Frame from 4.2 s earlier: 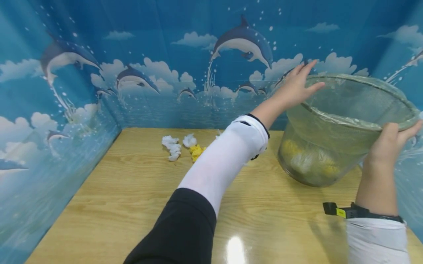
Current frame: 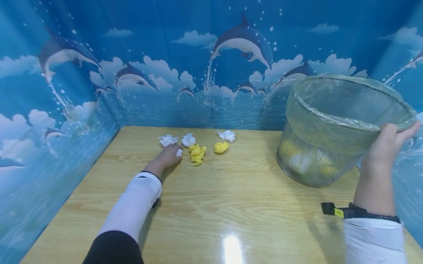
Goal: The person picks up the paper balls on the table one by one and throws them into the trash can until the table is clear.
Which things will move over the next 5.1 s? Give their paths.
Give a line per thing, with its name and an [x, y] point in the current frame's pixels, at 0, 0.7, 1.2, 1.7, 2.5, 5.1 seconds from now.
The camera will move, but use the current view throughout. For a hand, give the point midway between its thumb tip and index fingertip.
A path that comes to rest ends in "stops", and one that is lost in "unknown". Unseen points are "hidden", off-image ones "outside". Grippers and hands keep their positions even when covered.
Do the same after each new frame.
white crumpled paper ball: [178, 153] [178, 152] [178, 153] [178, 151] [185, 135] [331, 72]
left hand: [181, 153] [181, 153] [180, 154] [180, 151] [188, 135] [338, 71]

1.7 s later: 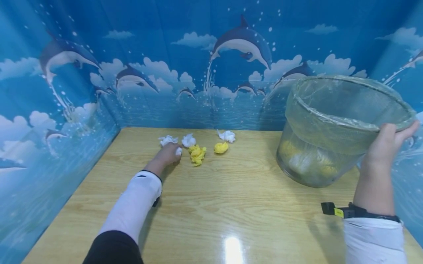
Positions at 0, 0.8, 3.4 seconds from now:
white crumpled paper ball: [178, 151] [185, 136] [330, 72]
left hand: [180, 151] [188, 135] [337, 71]

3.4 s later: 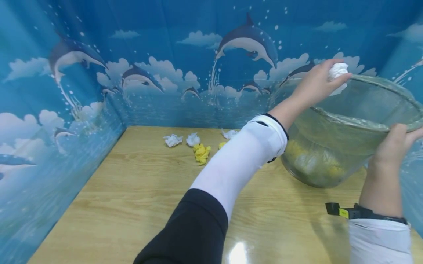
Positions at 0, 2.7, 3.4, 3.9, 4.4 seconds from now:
left hand: [345, 69] [250, 91] [201, 117] [178, 124] [174, 130]

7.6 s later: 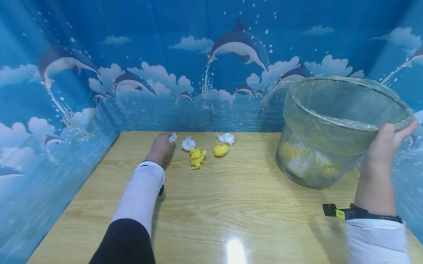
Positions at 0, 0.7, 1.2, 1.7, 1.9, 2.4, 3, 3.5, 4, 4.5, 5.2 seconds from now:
white crumpled paper ball: [172, 138] [190, 119] [219, 107] [248, 93] [265, 88] [300, 72] [334, 81] [333, 82] hidden hidden hidden
left hand: [172, 139] [191, 120] [221, 107] [252, 92] [268, 87] [304, 72] [337, 82] [336, 82] [333, 80] [313, 74] [263, 88]

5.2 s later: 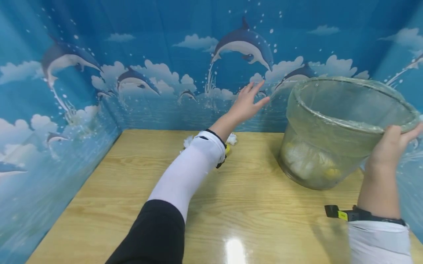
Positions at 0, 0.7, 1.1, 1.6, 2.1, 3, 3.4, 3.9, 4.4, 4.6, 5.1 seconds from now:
white crumpled paper ball: [188, 142] [188, 142] [188, 142] [188, 142] [195, 140] [196, 142] [198, 147] [199, 147] [198, 144] [197, 142] [202, 132]
left hand: [267, 88] [209, 113] [193, 124] [190, 132] [192, 138] [195, 144] [198, 146] [198, 147] [197, 146] [197, 143] [202, 133]

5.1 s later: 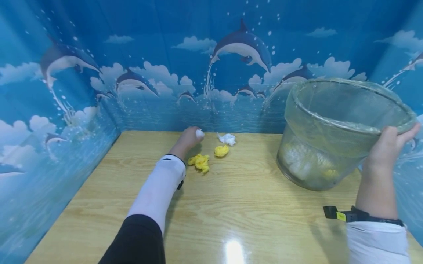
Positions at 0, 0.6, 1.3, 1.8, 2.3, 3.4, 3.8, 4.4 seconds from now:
white crumpled paper ball: [200, 133] [219, 121] [247, 106] [263, 96] [290, 81] [332, 87] hidden hidden
left hand: [201, 135] [221, 121] [249, 105] [267, 94] [295, 80] [338, 84] [334, 85] [317, 80]

